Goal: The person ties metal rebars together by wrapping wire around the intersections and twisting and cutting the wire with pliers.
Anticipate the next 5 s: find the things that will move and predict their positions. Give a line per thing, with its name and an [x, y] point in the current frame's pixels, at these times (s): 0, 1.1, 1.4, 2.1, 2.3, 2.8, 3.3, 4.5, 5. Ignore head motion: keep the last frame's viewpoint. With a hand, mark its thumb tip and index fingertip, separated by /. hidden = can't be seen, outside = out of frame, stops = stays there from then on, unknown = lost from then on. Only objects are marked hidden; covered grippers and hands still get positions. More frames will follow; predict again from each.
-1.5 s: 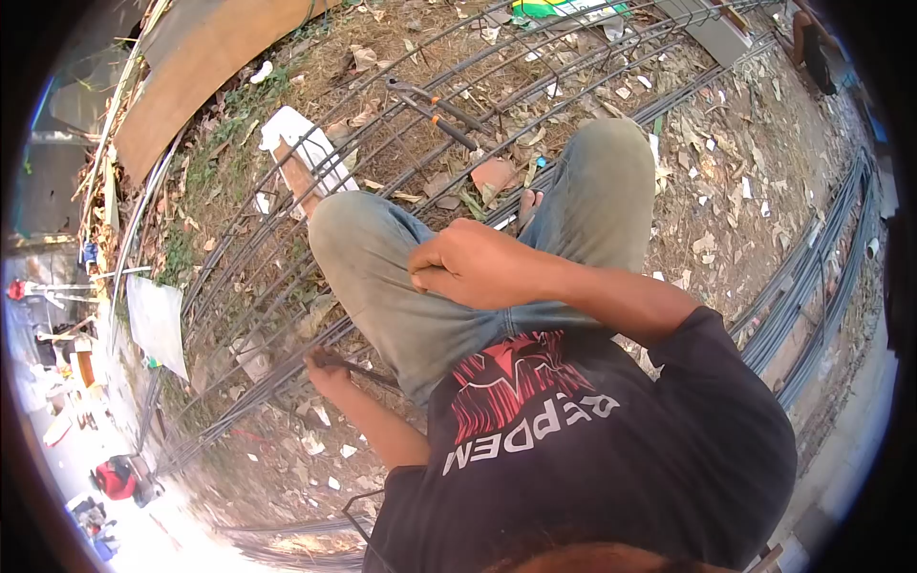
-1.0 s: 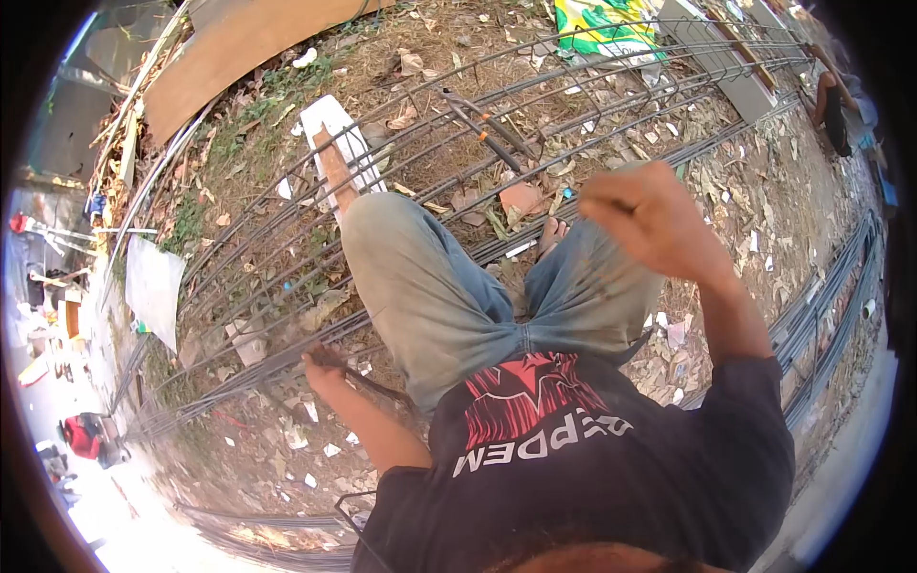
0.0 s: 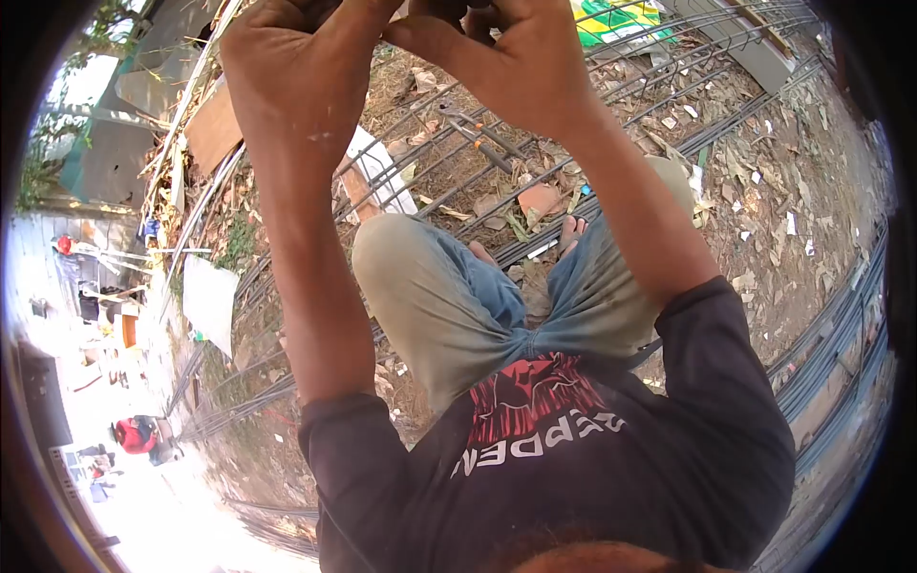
short piece of thin tie wire: hidden [514, 52] [414, 50] [393, 32] [418, 35] hidden hidden [336, 55] [393, 52]
left hand: outside [488, 58]/[477, 55] [407, 39]/[405, 52] [386, 29]/[409, 46] [415, 29]/[433, 51] [361, 30]/[379, 27] [495, 73]/[511, 84] [333, 58]/[354, 50] [347, 58]/[364, 51]
right hand: [403, 37]/outside [550, 52]/[543, 47] [559, 25]/[557, 9] [309, 532]/[283, 522] [308, 561]/[287, 548] [310, 170]/[316, 141] [516, 10]/[494, 15] [467, 136]/[454, 134] [495, 158]/[488, 158]

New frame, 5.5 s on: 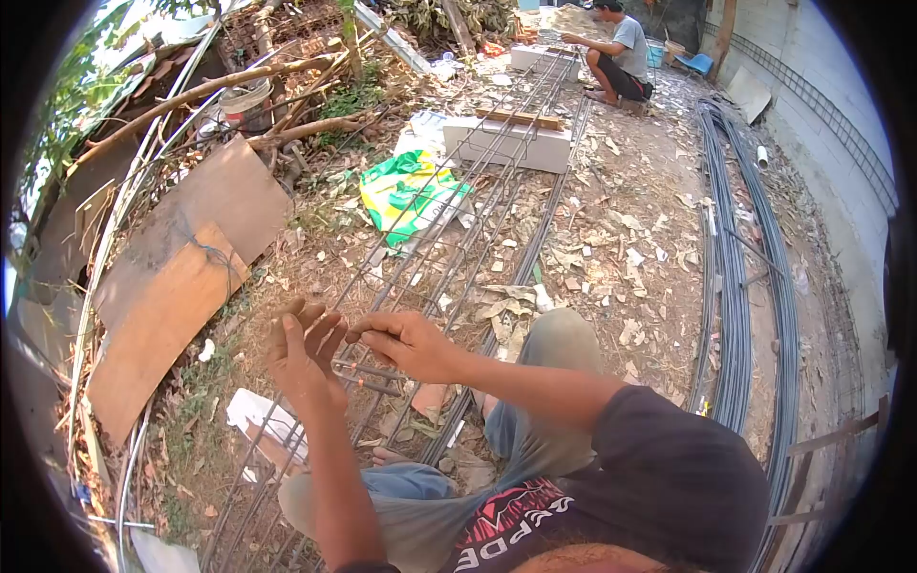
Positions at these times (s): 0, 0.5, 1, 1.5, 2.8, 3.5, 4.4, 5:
short piece of thin tie wire: [327, 329] [314, 338] [318, 364] [137, 443] hidden hidden [167, 415] [156, 429]
left hand: [288, 316]/[299, 301] [286, 324]/[303, 309] [269, 329]/[285, 321] [143, 438]/[148, 432] [146, 481]/[152, 475] [156, 493]/[158, 492] [170, 415]/[174, 410] [181, 407]/[185, 401]
right hand: [366, 336]/[354, 338] [358, 353]/[347, 363] [360, 374]/[357, 385] [369, 438]/[360, 437] [314, 324]/[317, 324] [368, 424]/[382, 423] [333, 421]/[328, 415] [269, 480]/[270, 481]

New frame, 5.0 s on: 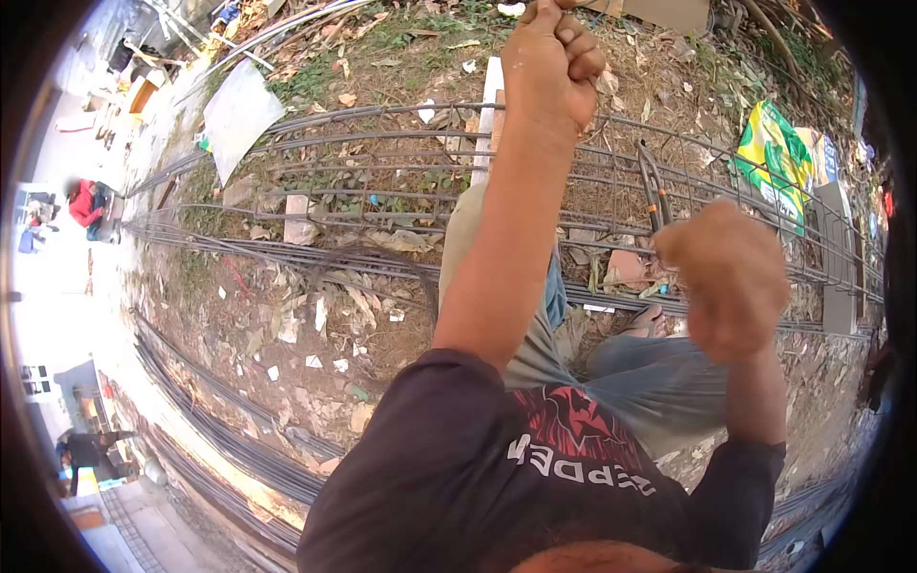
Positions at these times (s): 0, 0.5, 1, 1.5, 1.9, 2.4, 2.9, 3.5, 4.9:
short piece of thin tie wire: outside outside hidden hidden hidden [781, 252] [695, 212] [686, 224] hidden
left hand: [542, 5]/[562, 9] outside outside outside [753, 123]/[760, 123] [803, 234]/[794, 228] [687, 196]/[663, 193] [682, 205]/[672, 207] [681, 176]/[653, 142]
right hand: [682, 244]/[671, 240] [780, 140]/[759, 134] [670, 265]/[647, 283] [711, 319]/[682, 309] [737, 290]/[723, 265] [772, 277]/[763, 262] [699, 243]/[700, 242] [684, 248]/[688, 248] [803, 266]/[799, 255]

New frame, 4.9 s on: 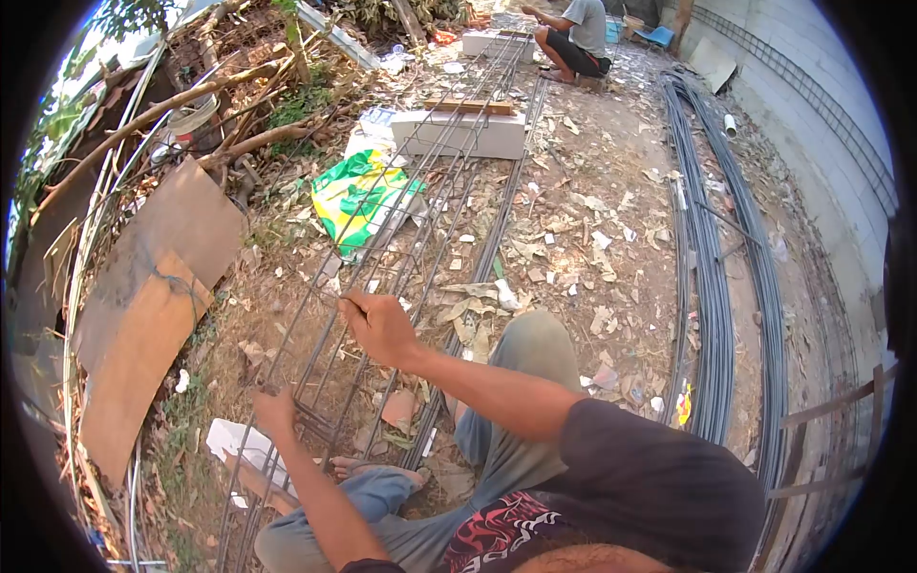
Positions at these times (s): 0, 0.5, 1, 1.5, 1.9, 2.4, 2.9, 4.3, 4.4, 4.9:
pliers with orange and black handles: [305, 420] [294, 459] [289, 448] stops
left hand: [292, 380]/[270, 387] [276, 431]/[246, 441] [309, 393]/[307, 395] [357, 385]/[354, 398] [355, 383]/[357, 390] [353, 381]/[354, 389] [355, 381]/[353, 386] [357, 393]/[348, 393] stops
right hand: [346, 301]/[343, 298] [347, 279]/[331, 267] [371, 393]/[362, 397] [380, 390]/[373, 388] [373, 390]/[366, 386] [373, 391]/[367, 385] [365, 385]/[367, 379] [356, 359]/[365, 354] [348, 366]/[358, 362] [344, 359]/[348, 353]

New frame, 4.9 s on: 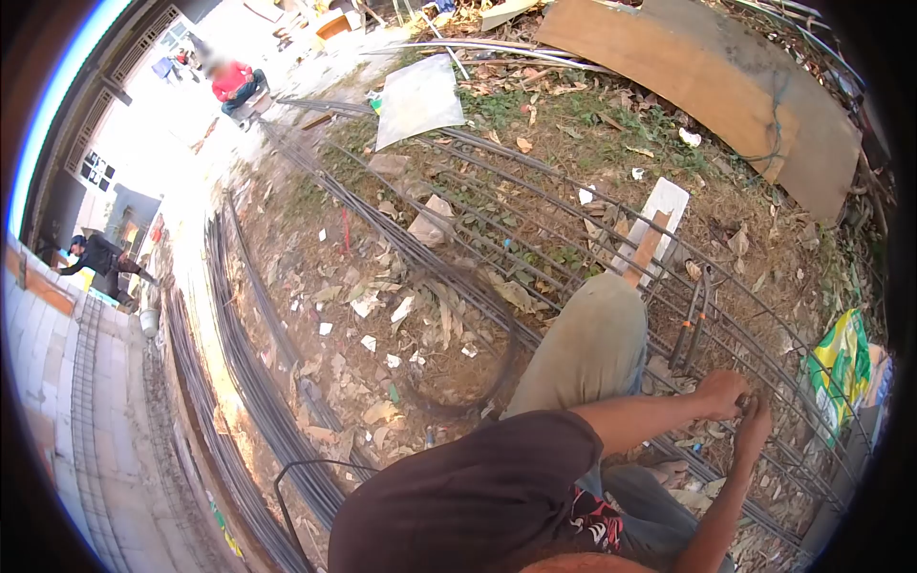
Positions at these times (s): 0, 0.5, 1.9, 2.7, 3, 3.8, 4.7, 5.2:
right hand: [758, 398]/[758, 397] [720, 436]/[741, 416] [721, 440]/[717, 433] [754, 403]/[726, 427] [741, 408]/[733, 418] [735, 429]/[734, 431] [753, 412]/[755, 412] [754, 405]/[757, 405]

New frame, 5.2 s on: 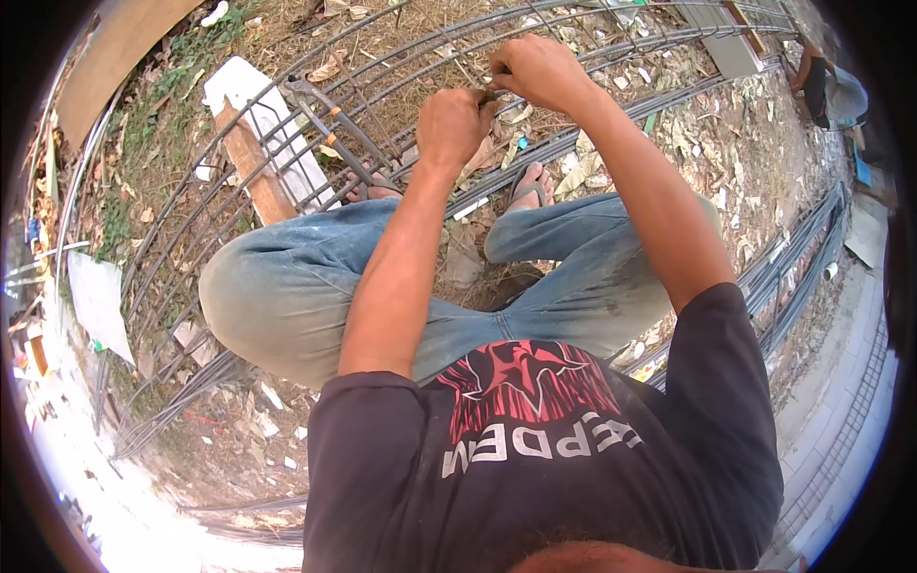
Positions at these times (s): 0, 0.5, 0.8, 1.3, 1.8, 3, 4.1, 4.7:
pliers with orange and black handles: [332, 123] [332, 123] [332, 123] [332, 123] [321, 115] [539, 81] [529, 91] [529, 90]
left hand: [503, 108]/[487, 102] [495, 107]/[482, 102] [498, 108]/[482, 102] [500, 103]/[479, 99] [493, 88]/[480, 94] [490, 81]/[479, 108] stops
right hand: [498, 78]/[503, 72] [504, 117]/[504, 114] [510, 108]/[511, 106] [470, 88]/[474, 74] [336, 144]/[354, 113] [603, 84]/[580, 68] [585, 80]/[567, 54] [583, 90]/[579, 71]

